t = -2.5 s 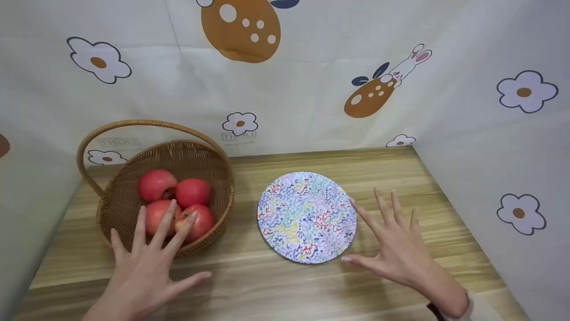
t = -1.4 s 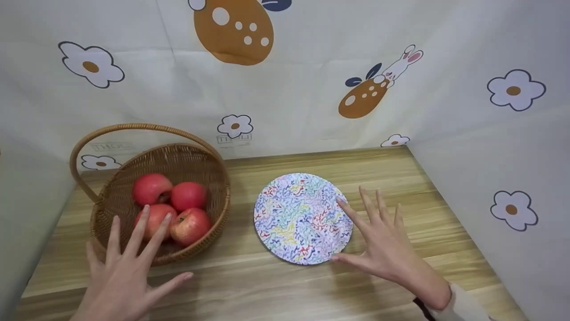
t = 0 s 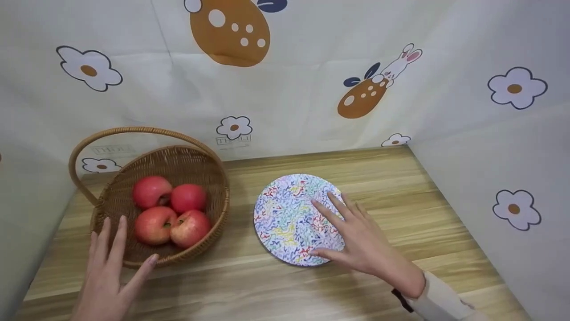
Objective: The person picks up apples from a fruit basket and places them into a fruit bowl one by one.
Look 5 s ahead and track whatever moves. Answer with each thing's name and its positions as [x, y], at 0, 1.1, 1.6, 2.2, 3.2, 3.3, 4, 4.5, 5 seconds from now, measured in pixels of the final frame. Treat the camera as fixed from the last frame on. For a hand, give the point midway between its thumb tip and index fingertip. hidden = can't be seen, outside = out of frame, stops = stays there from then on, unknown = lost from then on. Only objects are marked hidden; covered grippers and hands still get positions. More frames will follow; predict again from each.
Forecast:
left hand: [135, 236] [103, 234] [94, 232] [92, 231] [88, 233] [88, 233] [90, 232] [94, 229] [95, 226]
right hand: [309, 228] [286, 225] [274, 225] [257, 224] [226, 217] [223, 217] [201, 216] [189, 216] [187, 216]

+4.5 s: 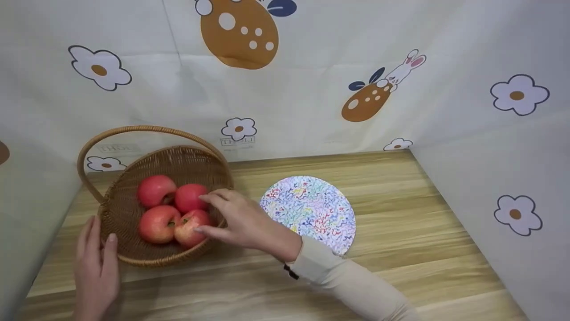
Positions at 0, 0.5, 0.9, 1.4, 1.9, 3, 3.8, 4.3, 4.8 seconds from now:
right hand: [194, 215] [191, 215] [186, 217] [185, 223] [183, 223] [183, 229] [181, 232] [180, 231] [176, 227]

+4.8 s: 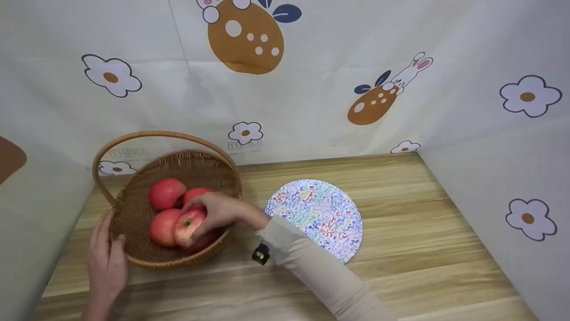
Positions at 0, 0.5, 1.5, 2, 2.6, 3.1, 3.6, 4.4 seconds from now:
red and yellow apple: [193, 230] [192, 227] [195, 223] [198, 222] [204, 219] [209, 216] [212, 215] [226, 214]
right hand: [184, 230] [182, 227] [184, 226] [185, 223] [191, 220] [197, 218] [201, 218] [216, 216]

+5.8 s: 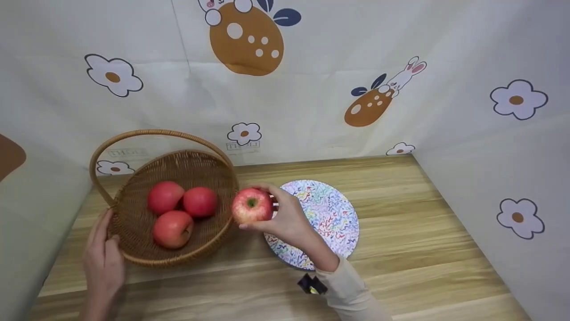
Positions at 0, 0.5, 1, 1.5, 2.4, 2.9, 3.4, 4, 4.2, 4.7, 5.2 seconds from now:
red and yellow apple: [252, 207] [262, 206] [268, 207] [277, 206] [292, 205] [296, 204] [300, 204] [303, 203] [304, 203] stops
right hand: [242, 209] [252, 207] [259, 207] [269, 208] [283, 206] [288, 205] [292, 205] [296, 204] [297, 204] [301, 204] [303, 206]

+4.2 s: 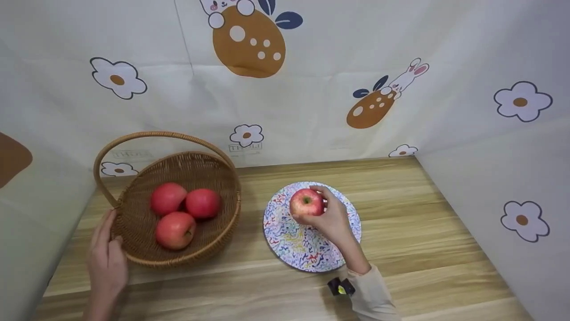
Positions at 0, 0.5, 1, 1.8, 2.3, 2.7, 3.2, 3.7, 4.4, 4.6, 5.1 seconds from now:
right hand: [299, 205] [303, 206] [305, 207] [305, 209] [304, 209] [305, 207] [308, 205] [309, 200] [308, 195] [307, 195] [299, 197]

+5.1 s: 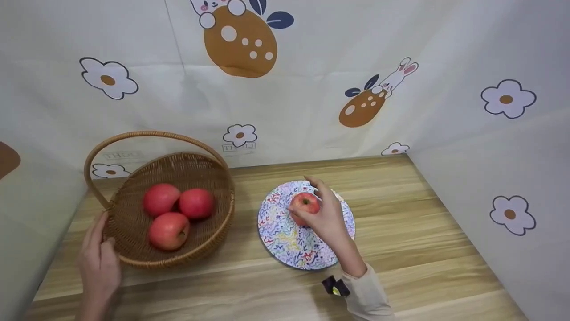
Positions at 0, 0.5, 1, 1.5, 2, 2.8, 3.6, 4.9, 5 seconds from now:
right hand: [293, 196] [279, 198] [266, 199] [251, 199] [235, 201] [222, 200] [205, 201] [188, 194] [188, 193]

